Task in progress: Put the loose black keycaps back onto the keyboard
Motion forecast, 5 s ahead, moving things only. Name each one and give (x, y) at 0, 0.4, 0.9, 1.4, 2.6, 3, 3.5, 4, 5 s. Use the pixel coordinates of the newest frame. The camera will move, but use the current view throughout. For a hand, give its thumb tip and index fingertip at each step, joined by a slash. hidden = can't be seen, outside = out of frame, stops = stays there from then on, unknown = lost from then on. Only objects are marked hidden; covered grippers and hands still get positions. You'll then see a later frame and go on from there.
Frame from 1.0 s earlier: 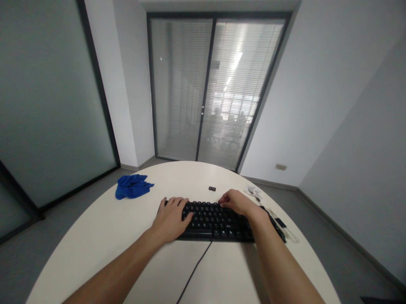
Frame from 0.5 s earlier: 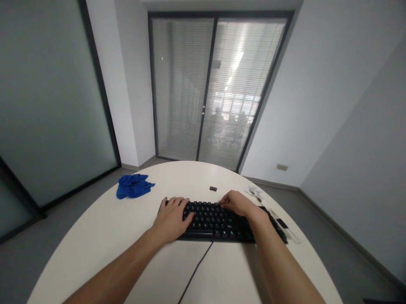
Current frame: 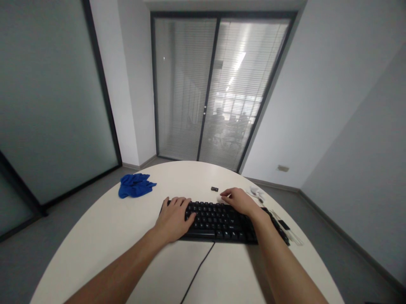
small black keycap: (213, 188) (213, 188) (210, 190) (227, 202) (227, 203) (227, 204) (227, 205) hidden hidden
small black keycap: (217, 189) (217, 189) (217, 189) (217, 189) (217, 189) (217, 189) (217, 189) (217, 189) (225, 191)
right hand: (223, 198)/(221, 197) (217, 192)/(214, 185) (211, 191)/(208, 190) (229, 203)/(224, 201) (231, 207)/(225, 202) (231, 206)/(227, 205) (232, 207)/(226, 206) (228, 202)/(225, 203) (225, 193)/(223, 190)

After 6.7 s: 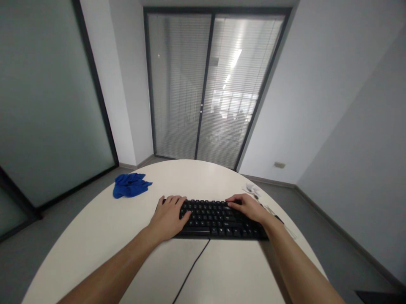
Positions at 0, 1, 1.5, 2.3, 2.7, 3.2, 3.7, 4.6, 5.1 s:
blue cleaning cloth: (130, 185) (130, 185) (130, 185) (130, 185) (132, 183) (141, 186) (158, 185) (169, 206) (172, 228)
left hand: (189, 211)/(188, 200) (186, 210)/(182, 194) (164, 188)/(166, 181) (152, 186)/(154, 183) (142, 189)/(137, 186) (140, 194)/(137, 187) (156, 189)/(157, 180) (161, 218)/(172, 201) (166, 244)/(180, 236)
right hand: (228, 204)/(226, 203) (213, 207)/(210, 197) (210, 210)/(209, 199) stops

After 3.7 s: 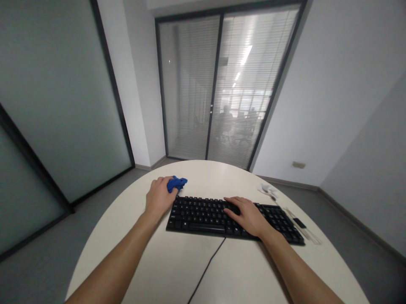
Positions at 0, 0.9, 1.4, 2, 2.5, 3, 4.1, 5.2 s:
blue cleaning cloth: (174, 184) (186, 205) (190, 225) (202, 205) (184, 199) (206, 210) (197, 213) (208, 216)
left hand: (174, 188)/(174, 180) (178, 215)/(188, 199) (185, 240)/(198, 233) (199, 209)/(206, 202) (177, 201)/(182, 194) (198, 212)/(206, 199) (175, 200)/(178, 194) (175, 200)/(179, 194)
right hand: (225, 209)/(224, 200) (224, 211)/(223, 200) (224, 212)/(222, 201) (223, 209)/(222, 199) (223, 209)/(222, 199) (208, 225)/(211, 193) (202, 221)/(191, 209) (214, 221)/(201, 208)

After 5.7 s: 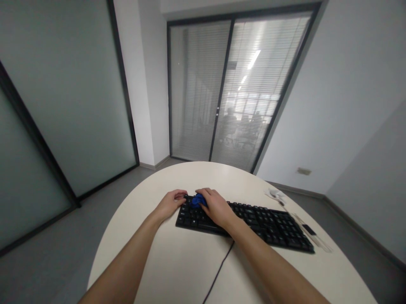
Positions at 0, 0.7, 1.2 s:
blue cleaning cloth: (199, 201) (191, 200) (210, 203)
right hand: (202, 203)/(195, 192) (193, 198)/(185, 197) (217, 206)/(205, 201)

